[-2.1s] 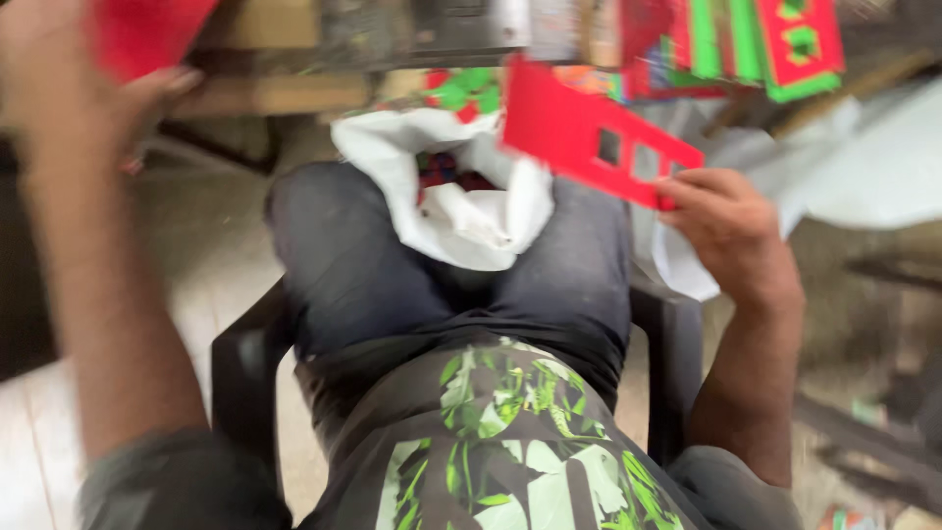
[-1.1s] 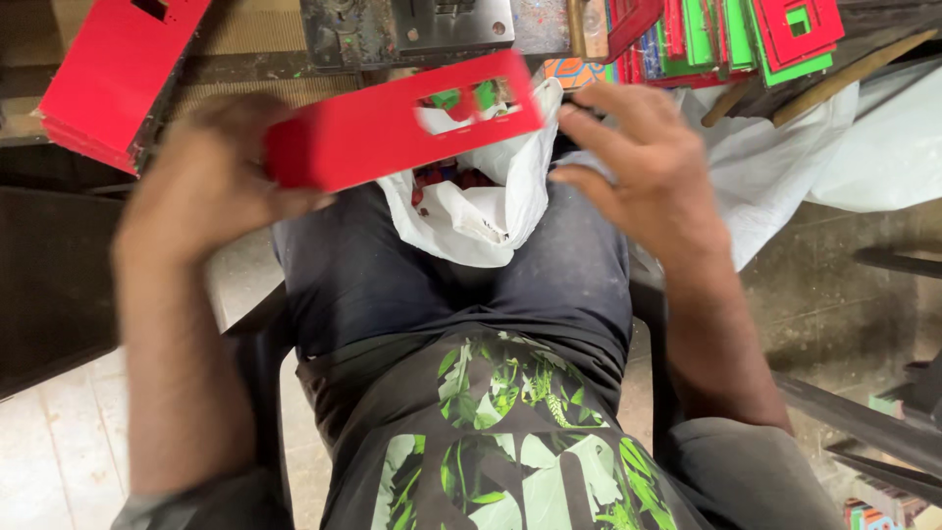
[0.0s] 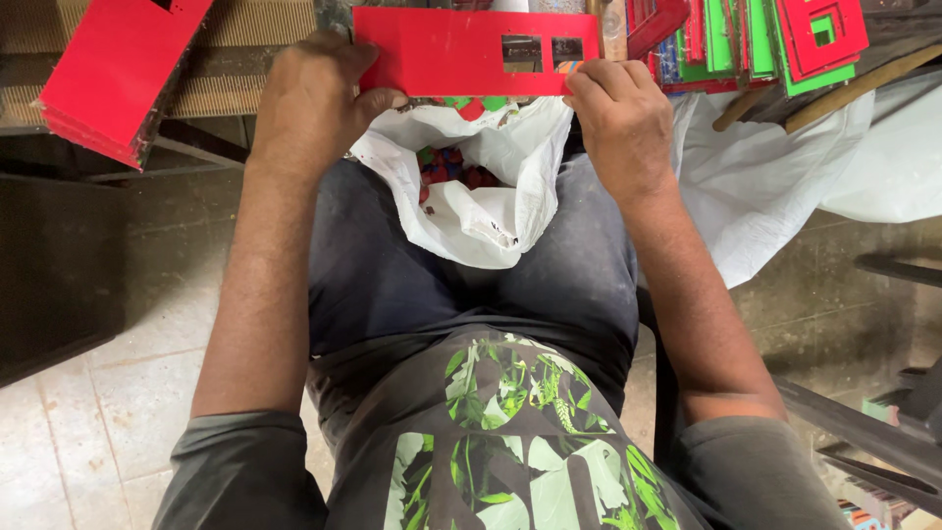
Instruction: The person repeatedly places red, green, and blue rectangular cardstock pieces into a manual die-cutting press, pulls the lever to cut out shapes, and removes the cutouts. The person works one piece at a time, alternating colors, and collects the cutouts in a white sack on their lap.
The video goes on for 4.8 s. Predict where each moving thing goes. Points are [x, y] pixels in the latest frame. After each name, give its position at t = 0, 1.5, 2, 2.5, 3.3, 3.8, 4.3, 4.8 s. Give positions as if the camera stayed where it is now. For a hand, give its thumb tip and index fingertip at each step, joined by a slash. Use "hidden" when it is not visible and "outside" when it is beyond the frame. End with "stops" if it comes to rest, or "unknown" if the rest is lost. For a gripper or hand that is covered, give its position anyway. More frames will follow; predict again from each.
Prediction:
red rectangular card with square cutouts: [478, 53] [489, 12] [477, 9] [483, 11] [451, 19] [513, 146] [816, 40] [850, 12]
red rectangular card with square cutouts: [128, 47] [128, 47] [128, 47] [128, 47] [128, 47] [128, 47] [156, 22] [207, 83]
left hand: [400, 106]/[371, 53] [395, 52]/outside [397, 57]/[368, 1] [392, 56]/[366, 2] [386, 54]/[362, 8] [308, 122]/[275, 79] [158, 134]/[88, 104] [184, 204]/[104, 136]
right hand: [566, 99]/[573, 78] [748, 48]/[774, 26] unknown

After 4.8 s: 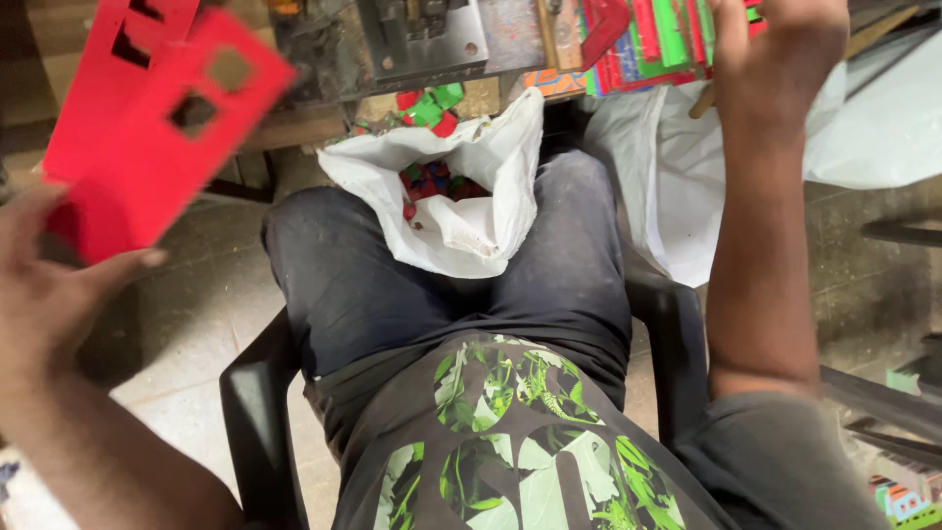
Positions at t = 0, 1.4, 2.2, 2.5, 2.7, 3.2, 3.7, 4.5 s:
red rectangular card with square cutouts: [165, 140] [415, 76] [424, 26] [415, 23] [421, 21] [418, 6] [412, 19] [409, 25]
left hand: [163, 251]/[82, 200] [353, 137]/[320, 95] [342, 74]/[311, 33] [347, 80]/[310, 30] [343, 78]/[305, 36] [344, 73]/[306, 31] [336, 79]/[298, 35] [356, 61]/[326, 47]
right hand: [710, 25]/[720, 11] [506, 106]/[503, 78] [519, 37]/[518, 27] [466, 229]/[461, 220] [453, 277]/[446, 260] [459, 286]/[452, 268] [461, 287]/[452, 268] [517, 33]/[495, 16]

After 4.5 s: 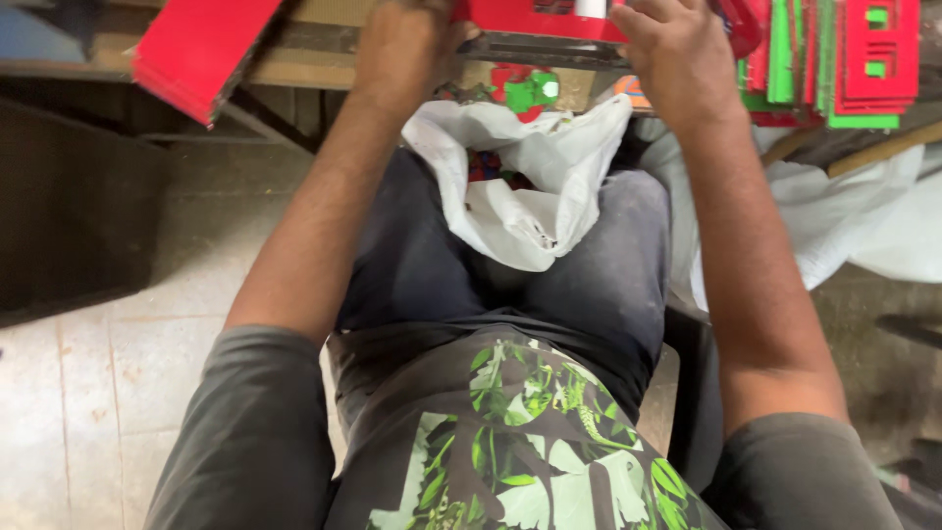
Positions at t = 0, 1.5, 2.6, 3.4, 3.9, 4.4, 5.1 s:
red rectangular card with square cutouts: [545, 12] [912, 58] [891, 46] stops
red rectangular card with square cutouts: [210, 29] [240, 31] [550, 64] [554, 42] [559, 21] [567, 14] [564, 22]
left hand: [476, 35]/[453, 14] [221, 146]/[152, 98] [461, 109]/[455, 33] [454, 89]/[441, 27] [454, 49]/[447, 12] [468, 49]/[460, 17] [463, 45]/[452, 21]
right hand: [636, 45]/[622, 24] [871, 67]/[885, 57] [636, 109]/[641, 91] [637, 102]/[647, 80] [651, 56]/[656, 59] [558, 207]/[559, 193] [530, 243]/[534, 227]

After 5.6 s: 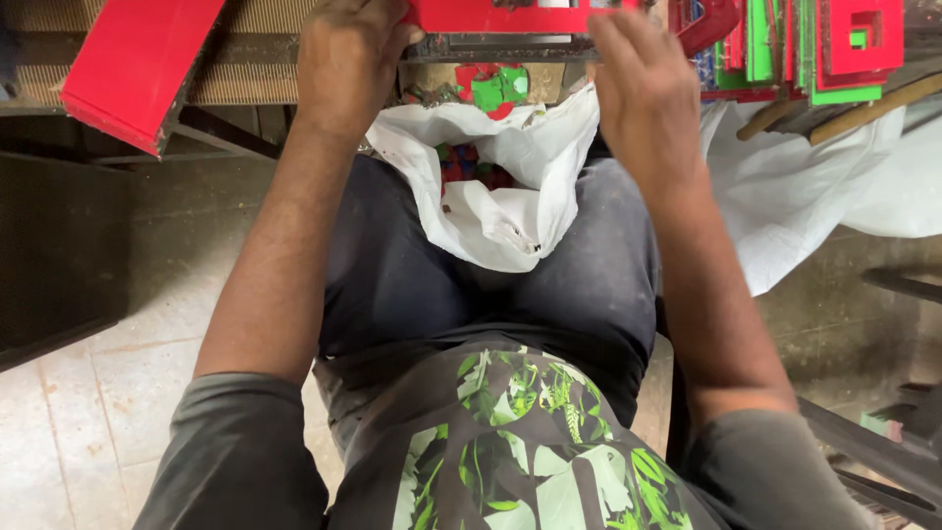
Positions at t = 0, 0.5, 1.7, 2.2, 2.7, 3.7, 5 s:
red rectangular card with square cutouts: [508, 12] [505, 5] [834, 40] [892, 25] stops
red rectangular card with square cutouts: [144, 41] [144, 41] [176, 15] [288, 86] [519, 80] [516, 47] outside
left hand: [413, 33]/[404, 9] [419, 26]/[404, 3] [171, 123]/[112, 90] [222, 192]/[161, 107] [430, 132]/[428, 48] [435, 100]/[404, 47] [414, 44]/outside
right hand: [599, 78]/[598, 39] [600, 33]/[584, 9] [867, 49]/[880, 32] [769, 87]/[779, 66] [596, 121]/[604, 92] [601, 96]/[608, 69] [492, 294]/[503, 283]

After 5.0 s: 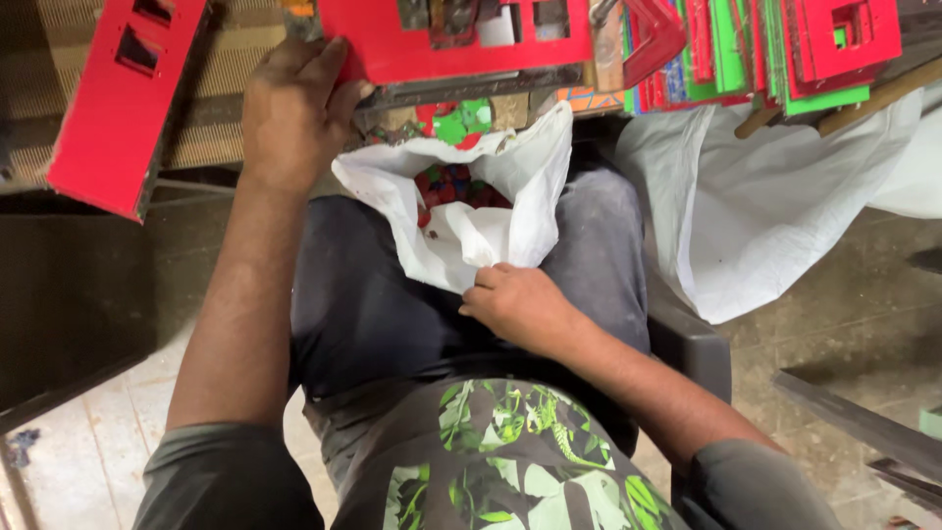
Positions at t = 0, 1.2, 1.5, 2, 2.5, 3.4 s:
red rectangular card with square cutouts: [453, 35] [467, 39] [465, 40] [464, 45] [469, 94] [502, 164]
left hand: [361, 90]/[339, 44] [374, 100]/[337, 46] [374, 102]/[336, 47] [373, 103]/[338, 51] [372, 157]/[349, 108] [393, 208]/[373, 164]
right hand: [467, 315]/[478, 304] [562, 78]/[575, 45] [558, 76]/[566, 49] [554, 71]/[559, 35] [548, 149]/[552, 118] [570, 203]/[586, 184]

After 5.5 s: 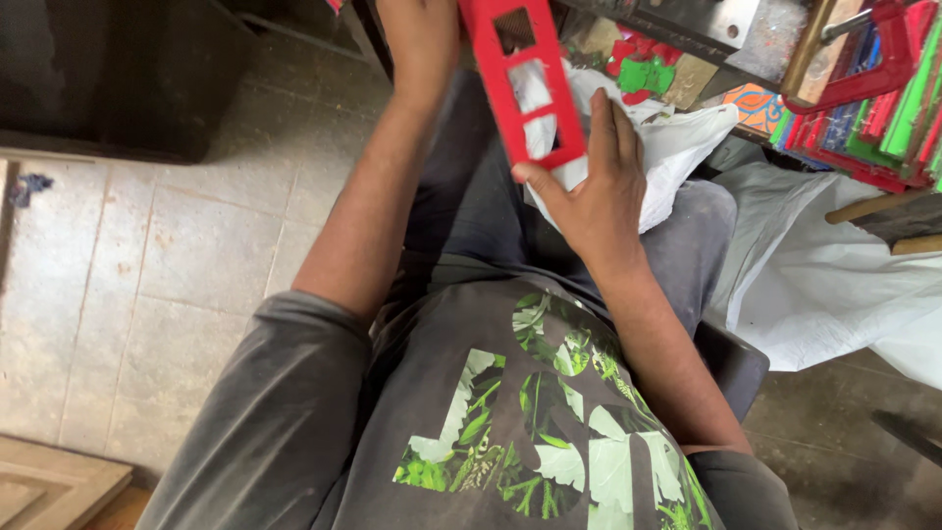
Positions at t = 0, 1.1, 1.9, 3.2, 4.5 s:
red rectangular card with square cutouts: [512, 37] outside hidden outside outside
red rectangular card with square cutouts: hidden outside outside [679, 73] [676, 56]
left hand: outside/[458, 0] [311, 4]/outside outside [601, 113]/[642, 21] [572, 95]/[571, 6]
right hand: [525, 170]/[591, 103] outside [684, 207]/[710, 179] [715, 138]/[742, 107] [727, 123]/[744, 100]

